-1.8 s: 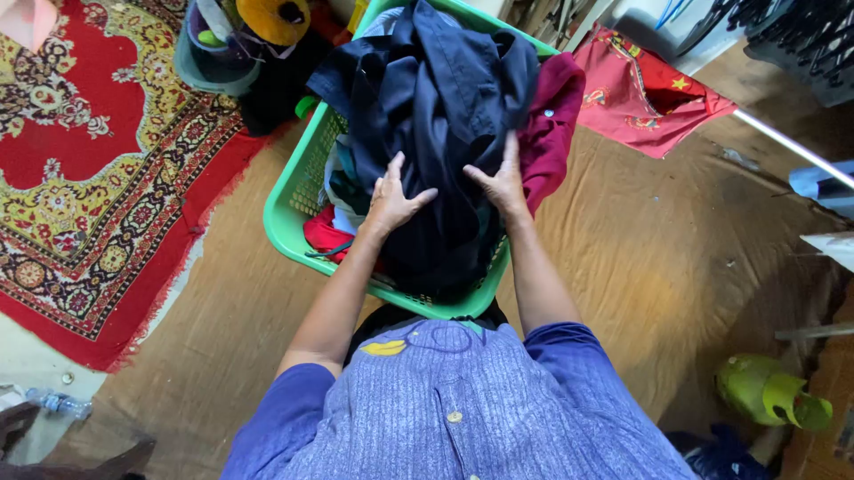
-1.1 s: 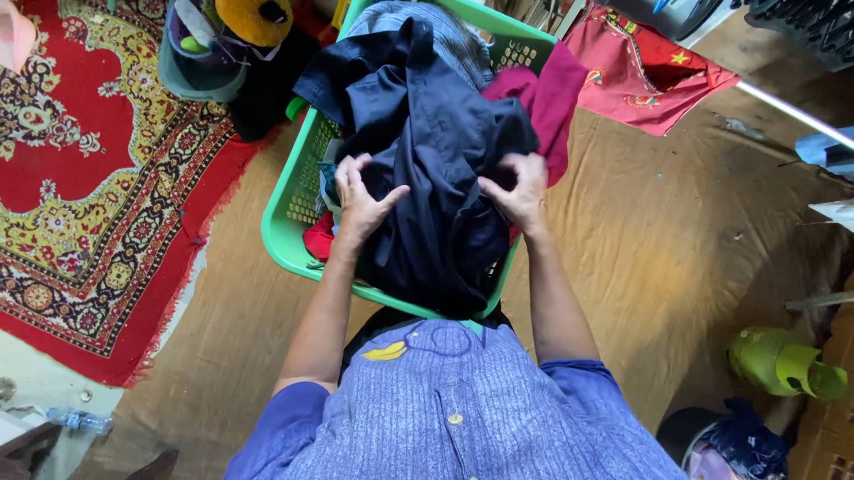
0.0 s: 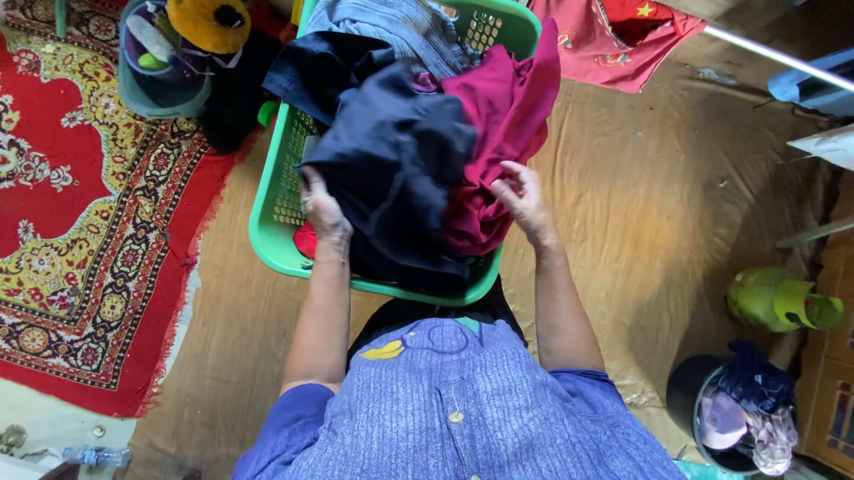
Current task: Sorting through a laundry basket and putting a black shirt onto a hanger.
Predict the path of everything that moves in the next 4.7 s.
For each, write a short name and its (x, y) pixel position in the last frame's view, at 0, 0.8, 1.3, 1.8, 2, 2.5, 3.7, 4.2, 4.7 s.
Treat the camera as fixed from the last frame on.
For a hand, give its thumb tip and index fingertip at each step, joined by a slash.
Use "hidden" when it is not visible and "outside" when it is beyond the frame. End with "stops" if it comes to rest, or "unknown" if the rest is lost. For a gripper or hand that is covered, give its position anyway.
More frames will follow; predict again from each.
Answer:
black button-up shirt: (390, 167) (377, 169) (367, 165) (382, 175) (381, 177) (376, 169) (326, 170) (241, 205) (237, 223)
maroon garment: (504, 133) (475, 135) (462, 141) (470, 154) (462, 146) (441, 55) stops
left hand: (312, 166)/(311, 156) (352, 174)/(292, 172) (343, 178)/(290, 171) (384, 188)/(345, 146) (381, 189)/(355, 156) (370, 187)/(363, 178) (276, 187)/(281, 172) (173, 229)/(171, 207) (134, 257)/(123, 233)
right hand: (493, 185)/(502, 164) (464, 140)/(484, 121) (439, 152)/(453, 133) (514, 167)/(516, 154) (481, 121)/(489, 114) (488, 135)/(533, 104) (384, 248)/(398, 192) (327, 272)/(309, 230) (357, 187)/(365, 182)

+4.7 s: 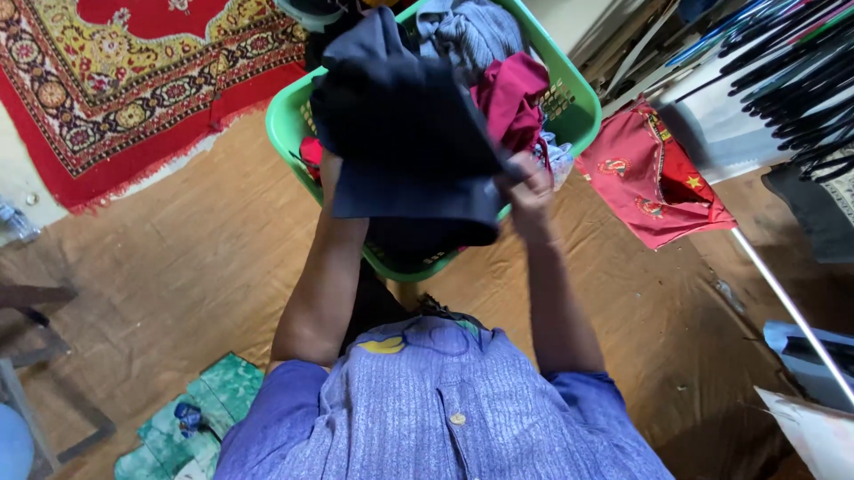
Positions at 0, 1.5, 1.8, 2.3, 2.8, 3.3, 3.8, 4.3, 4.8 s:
black button-up shirt: (407, 140) (511, 206) (528, 215) (628, 201) (534, 201) (536, 189) (534, 215) (514, 203) (506, 208)
left hand: (328, 110)/(332, 87) (528, 203)/(532, 185) (512, 123)/(528, 139) (500, 161)/(513, 118) (488, 125)/(517, 139) (473, 100)/(509, 113) (505, 141)/(502, 118) (545, 205)/(533, 190) (535, 208)/(533, 204)
right hand: (501, 177)/(511, 178) (618, 194)/(627, 184) (622, 211)/(657, 213) (841, 259)/outside (584, 202)/(607, 194) (655, 203)/(650, 198) (658, 199)/(648, 204) (587, 213)/(592, 204) (575, 205)/(603, 212)

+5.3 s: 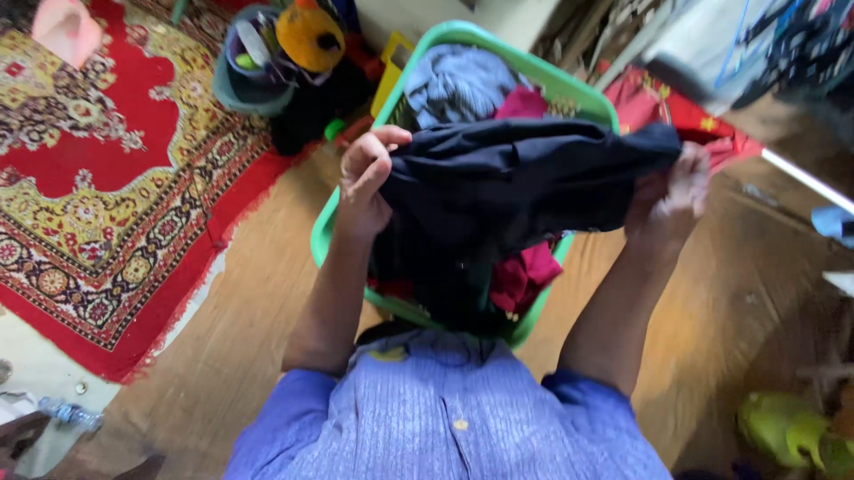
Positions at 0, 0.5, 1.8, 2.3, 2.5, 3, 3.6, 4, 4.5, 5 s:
black button-up shirt: (487, 193) (473, 218) (466, 220) (478, 222) (479, 222) (458, 223) (433, 238) (393, 248) (397, 242) (379, 241)
left hand: (387, 164)/(384, 167) (424, 188)/(415, 178) (498, 226)/(485, 202) (472, 165)/(478, 173) (482, 169)/(493, 172) (459, 194)/(463, 175) (434, 202)/(435, 206) (369, 192)/(375, 198) (403, 229)/(388, 218) (379, 220)/(383, 219)
right hand: (691, 153)/(679, 153) (546, 189)/(557, 183) (566, 184)/(566, 182) (562, 197)/(574, 193) (504, 238)/(516, 220) (537, 202)/(532, 198) (563, 137)/(572, 140) (443, 205)/(454, 167) (506, 130)/(502, 140) (438, 209)/(436, 206)

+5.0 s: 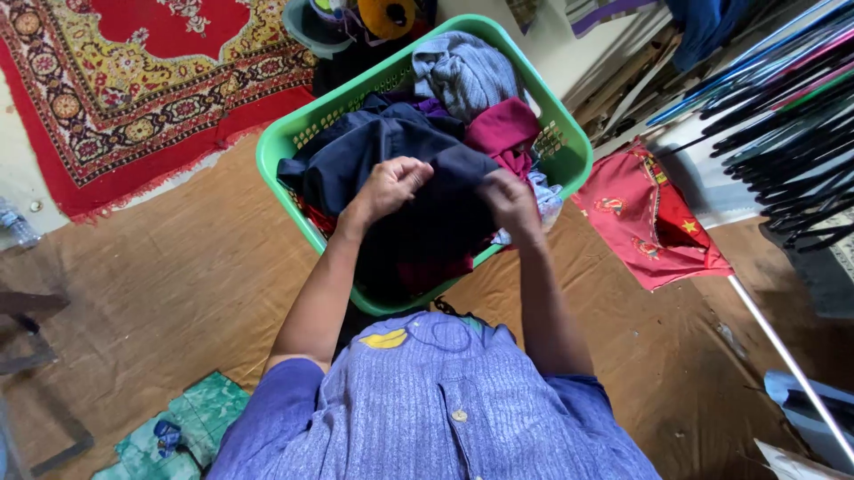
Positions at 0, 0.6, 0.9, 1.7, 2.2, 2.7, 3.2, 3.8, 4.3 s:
black button-up shirt: (414, 193) (418, 176) (423, 184) (434, 175) (454, 175) (466, 186) (514, 194) (553, 203) (585, 215)
left hand: (427, 172)/(429, 173) (405, 166)/(400, 159) (415, 173)/(400, 154) (405, 180)/(383, 129) (382, 159)/(377, 143) (397, 161)/(394, 164) (428, 163)/(426, 155) (520, 193)/(504, 152) (552, 187)/(557, 183)
right hand: (479, 189)/(478, 185) (490, 163)/(535, 126) (472, 170)/(479, 168) (456, 166)/(475, 126) (573, 156)/(587, 148) (471, 175)/(507, 154) (661, 177)/(650, 177) (601, 210)/(606, 214) (691, 211)/(681, 194)

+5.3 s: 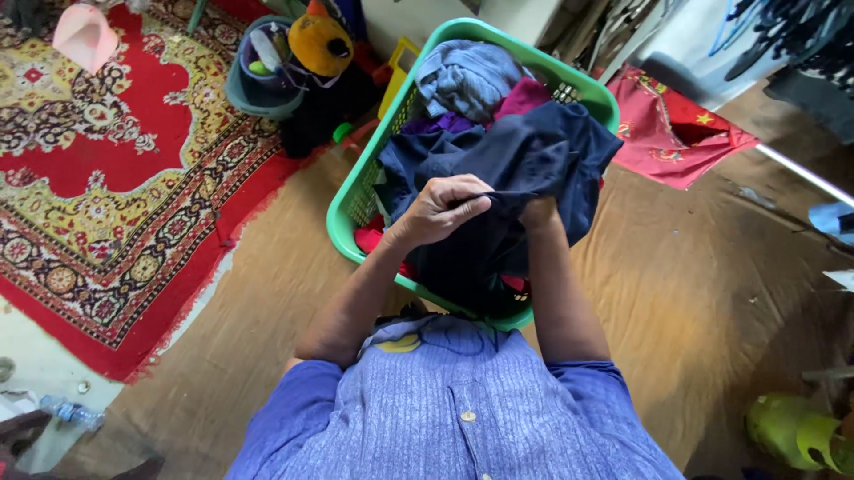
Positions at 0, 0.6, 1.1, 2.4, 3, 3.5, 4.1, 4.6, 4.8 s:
black button-up shirt: (500, 193) (506, 187) (475, 155) (481, 187) (488, 191) (478, 202) (480, 212) (680, 215) (714, 256)
left hand: (487, 203)/(491, 200) (472, 222)/(470, 217) (299, 108)/(305, 101) (449, 183)/(458, 145) (447, 188)/(438, 179) (438, 218)/(428, 205) (445, 252)/(426, 229) (622, 212)/(607, 173) (670, 236)/(654, 214)
right hand: (487, 192)/(485, 176) (528, 187)/(529, 158) (688, 178)/(712, 161) (489, 180)/(489, 169) (526, 250)/(578, 184) (543, 242)/(551, 216) (585, 232)/(584, 210) (823, 275)/outside outside

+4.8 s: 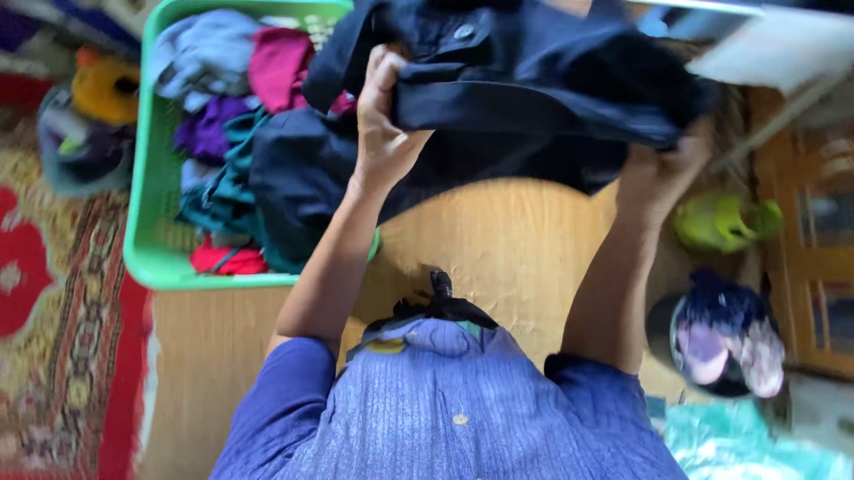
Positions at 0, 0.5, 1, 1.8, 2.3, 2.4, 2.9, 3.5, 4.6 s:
black button-up shirt: (494, 100) (627, 148) (527, 234) (511, 117) (524, 216) (516, 214) (446, 191) (492, 69) (497, 126)
left hand: (444, 101)/(417, 87) (476, 90)/(467, 51) (451, 186)/(458, 178) (443, 214)/(459, 189) (410, 172)/(403, 162) (398, 170)/(394, 166) (371, 174)/(377, 181) (401, 197)/(406, 181) (419, 223)/(419, 219)
right hand: (658, 112)/(695, 84) (618, 195)/(620, 180) (598, 218)/(581, 201) (590, 171)/(579, 165) (602, 150)/(613, 106) (600, 138)/(609, 108) (538, 166)/(548, 149) (539, 193)/(535, 179) (537, 231)/(530, 226)

